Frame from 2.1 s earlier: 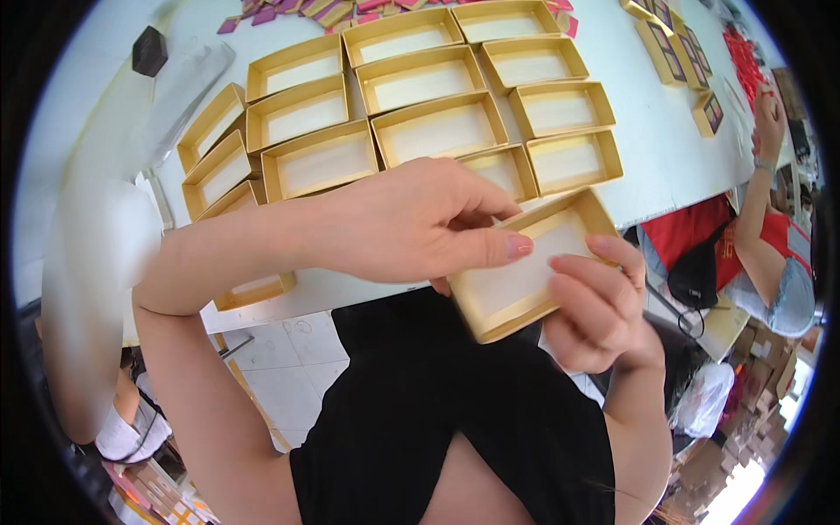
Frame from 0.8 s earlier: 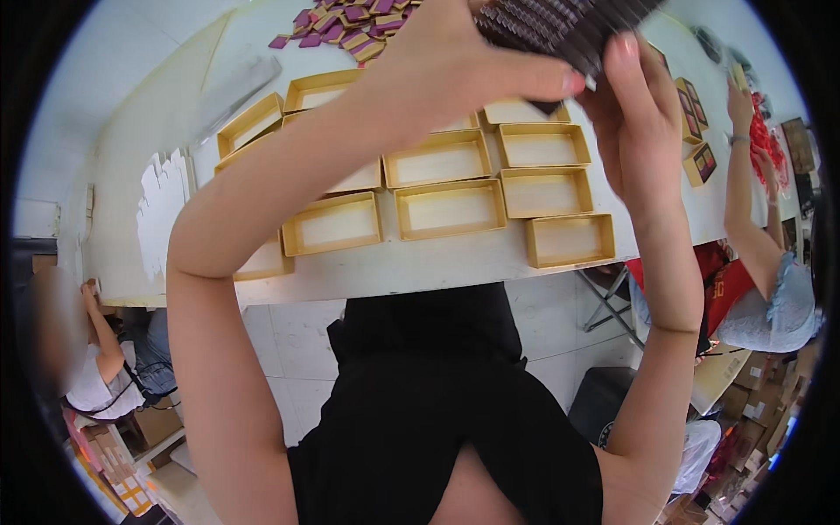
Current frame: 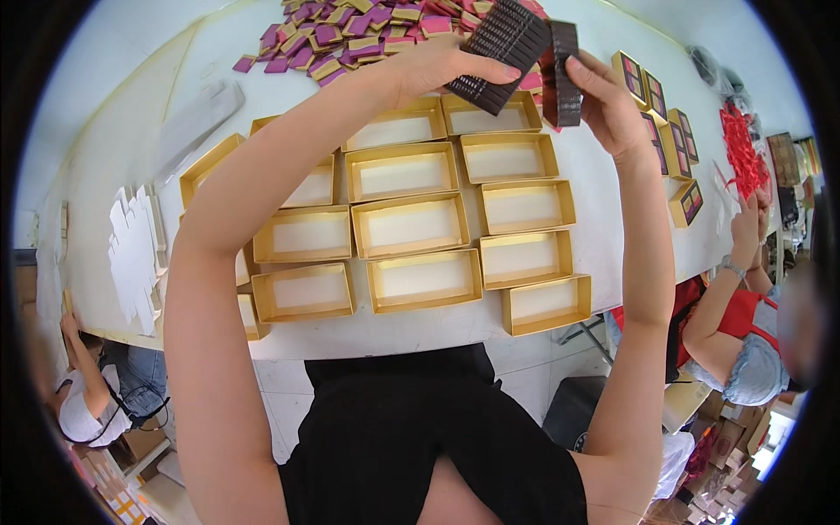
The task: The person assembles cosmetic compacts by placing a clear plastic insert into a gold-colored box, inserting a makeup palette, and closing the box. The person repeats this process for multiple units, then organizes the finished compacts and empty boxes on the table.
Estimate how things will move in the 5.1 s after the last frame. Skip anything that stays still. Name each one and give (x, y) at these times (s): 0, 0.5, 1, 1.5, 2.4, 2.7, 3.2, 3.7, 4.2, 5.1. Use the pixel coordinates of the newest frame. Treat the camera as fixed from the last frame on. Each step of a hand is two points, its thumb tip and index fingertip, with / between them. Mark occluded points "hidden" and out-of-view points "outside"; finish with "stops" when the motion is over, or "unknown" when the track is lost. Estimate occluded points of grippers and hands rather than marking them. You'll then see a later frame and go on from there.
gold open box: (547, 304) (547, 304) (547, 304) (547, 304) (547, 304) (547, 304) (547, 304) (547, 304) (547, 304) (528, 288)
stack of dark plastic inserts: (499, 55) (437, 42) (453, 61) (449, 70) (479, 65) (405, 93) (454, 124) (460, 129) (483, 131) (460, 120)
dark plastic insert: (563, 74) (491, 109) (479, 115) (488, 119) (523, 144) stops
dark plastic insert: hidden hidden hidden hidden hidden (550, 131) (504, 161) (508, 157) (516, 154) (523, 164)
gold open box: (526, 257) (526, 257) (526, 257) (526, 257) (526, 257) (526, 257) (526, 257) (526, 257) (526, 257) (516, 237)
left hand: (516, 77)/(508, 69) (455, 12)/(464, 27) (470, 34)/(472, 44) (474, 44)/(471, 47) (509, 92)/(495, 64) (429, 66)/(450, 67) (483, 104)/(482, 111) (491, 105)/(489, 110) (517, 121)/(511, 121) (479, 104)/(485, 107)
right hand: (569, 58)/(547, 48) (505, 138)/(483, 85) (483, 136)/(472, 89) (530, 100)/(528, 96) (513, 62)/(493, 46) (552, 164)/(548, 96) (521, 172)/(503, 139) (542, 168)/(519, 149) (549, 161)/(546, 153) (524, 268)/(535, 213)

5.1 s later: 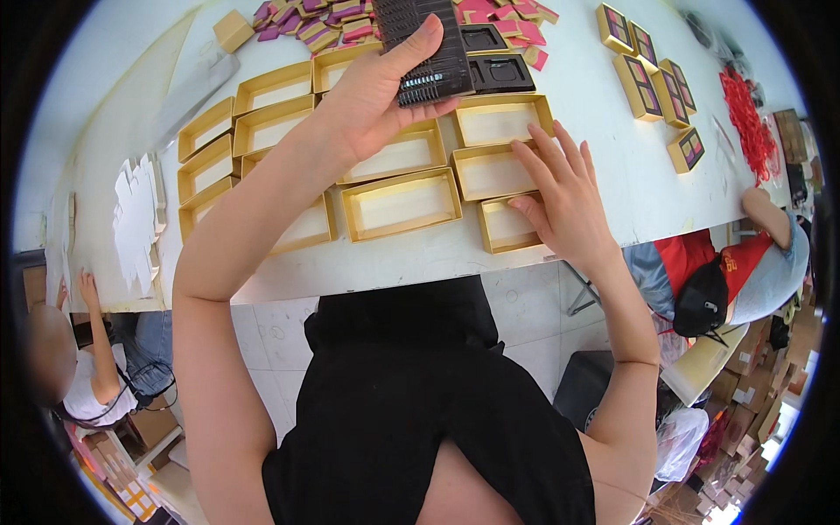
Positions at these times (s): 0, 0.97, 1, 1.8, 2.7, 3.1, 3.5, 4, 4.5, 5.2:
stack of dark plastic inserts: (424, 47) (416, 86) (414, 86) (428, 80) (435, 83) (449, 100) (432, 94) (405, 108) (412, 98) (482, 337)
dark plastic insert: hidden (501, 119) (502, 119) (503, 121) (500, 124) (501, 129) (497, 127) (494, 126) (486, 118) (483, 123)
gold open box: (501, 171) (512, 178) (512, 178) (512, 178) (512, 178) (512, 178) (512, 178) (512, 178) (512, 178) (505, 188)
gold open box: (504, 121) (504, 121) (504, 121) (501, 134) (502, 136) (502, 140) (500, 139) (495, 136) (489, 129) (485, 129)
left hand: (434, 25)/(451, 39) (424, 54)/(444, 65) (421, 54)/(443, 64) (451, 66)/(462, 76) (469, 93)/(460, 90) (485, 118)/(469, 99) (473, 94)/(457, 92) (442, 103)/(432, 97) (443, 94)/(440, 93) (463, 319)/(470, 273)
right hand: (513, 203)/(518, 144) (528, 133)/(502, 94) (529, 132)/(504, 94) (530, 133)/(499, 94) (530, 132)/(499, 96) (531, 136)/(500, 102) (526, 129)/(491, 97) (532, 130)/(510, 103) (542, 133)/(522, 121) (563, 190)/(527, 165)

